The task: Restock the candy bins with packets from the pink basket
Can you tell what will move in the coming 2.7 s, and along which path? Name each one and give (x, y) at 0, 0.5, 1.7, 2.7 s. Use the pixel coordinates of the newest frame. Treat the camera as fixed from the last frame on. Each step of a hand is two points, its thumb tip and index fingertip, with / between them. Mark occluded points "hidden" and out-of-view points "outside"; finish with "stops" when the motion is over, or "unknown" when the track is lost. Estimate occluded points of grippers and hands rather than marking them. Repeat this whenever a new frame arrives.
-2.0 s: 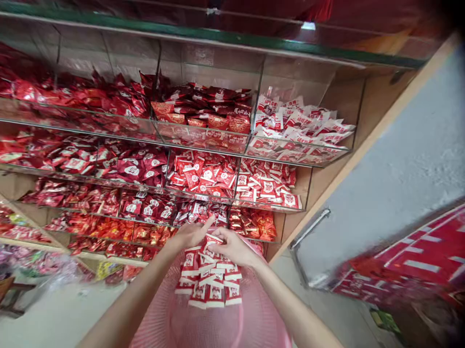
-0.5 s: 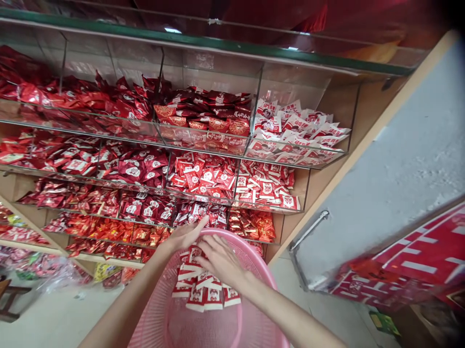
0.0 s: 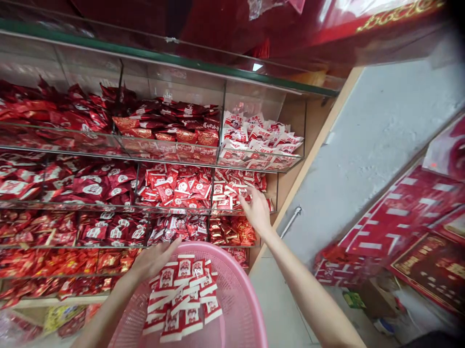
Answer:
pink plastic basket: (188, 320) (188, 310) (187, 321) (189, 308)
right hand: (241, 195)/(244, 189) (242, 192)/(248, 183) (199, 267)/(188, 267) (196, 283)/(196, 258)

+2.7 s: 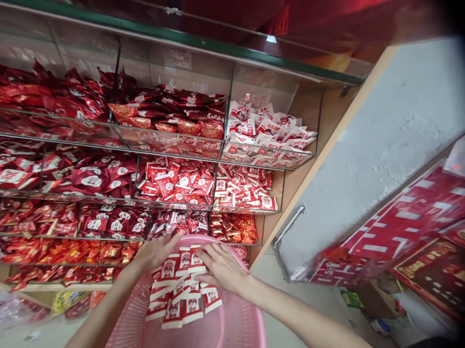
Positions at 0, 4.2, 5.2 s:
pink plastic basket: (187, 304) (182, 326) (182, 325)
red candy packet with cream edges: hidden (198, 240) (180, 253)
left hand: (179, 242)/(179, 236) (171, 246)/(174, 237) (172, 244)/(174, 246)
right hand: (195, 280)/(196, 255) (194, 247)/(199, 231) (167, 278)/(170, 260)

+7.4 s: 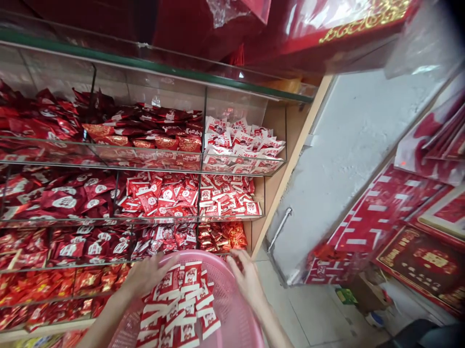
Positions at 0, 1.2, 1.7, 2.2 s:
pink plastic basket: (187, 311) (175, 337) (174, 331) hidden
red candy packet with cream edges: hidden hidden (228, 206) (183, 268)
left hand: (164, 267)/(173, 255) (167, 262)/(157, 267) (166, 260)/(158, 262) unknown
right hand: (231, 257)/(227, 252) (238, 184)/(235, 186) (236, 204)/(238, 201) (181, 255)/(175, 259)

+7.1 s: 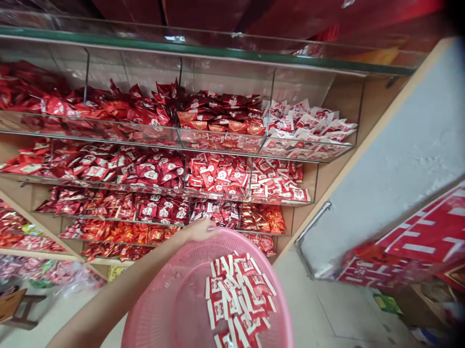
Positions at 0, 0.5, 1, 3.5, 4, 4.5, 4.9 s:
pink plastic basket: (207, 300) (231, 261) (237, 244) (225, 290) (226, 292) (223, 296) (222, 299)
left hand: (222, 230)/(211, 235) (236, 232)/(225, 237) (225, 230)/(220, 229) (232, 205)/(227, 228) (234, 204)/(228, 228) unknown

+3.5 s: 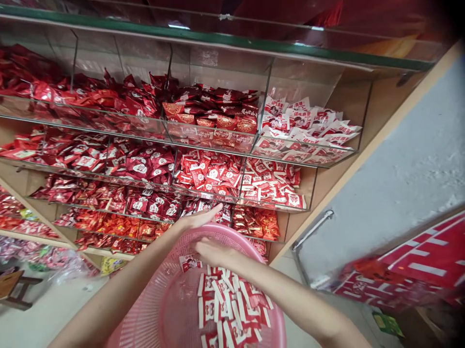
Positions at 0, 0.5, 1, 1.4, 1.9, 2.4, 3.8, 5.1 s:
pink plastic basket: (202, 298) (202, 300) (199, 304) (197, 307) (208, 301) (213, 293) (209, 316) (220, 281)
white and red candy packet: (190, 262) (191, 264) (188, 267) (189, 267) (205, 258) (218, 257) (187, 282) (202, 263)
right hand: (194, 257)/(193, 259) (198, 322)/(202, 301) (199, 283)/(201, 274) (230, 242)/(230, 246) (248, 245)/(242, 250) (259, 252)/(258, 259) (190, 282)/(187, 284) (265, 257)/(257, 260)

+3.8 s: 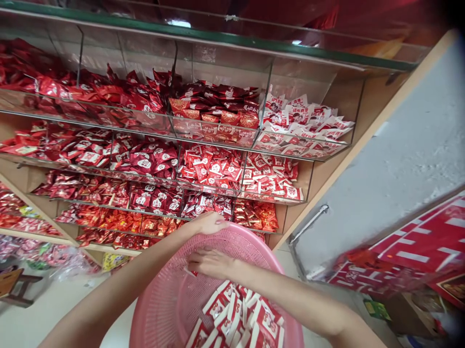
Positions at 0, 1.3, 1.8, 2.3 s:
pink plastic basket: (214, 298) (224, 266) (215, 254) (216, 243)
white and red candy packet: (192, 270) (207, 251) (209, 248) (203, 247)
left hand: (229, 223)/(217, 230) (235, 216)/(228, 220) (225, 218)/(210, 220) unknown
right hand: (195, 269)/(192, 272) (266, 243)/(258, 248) (261, 257)/(253, 262) (263, 245)/(253, 248)

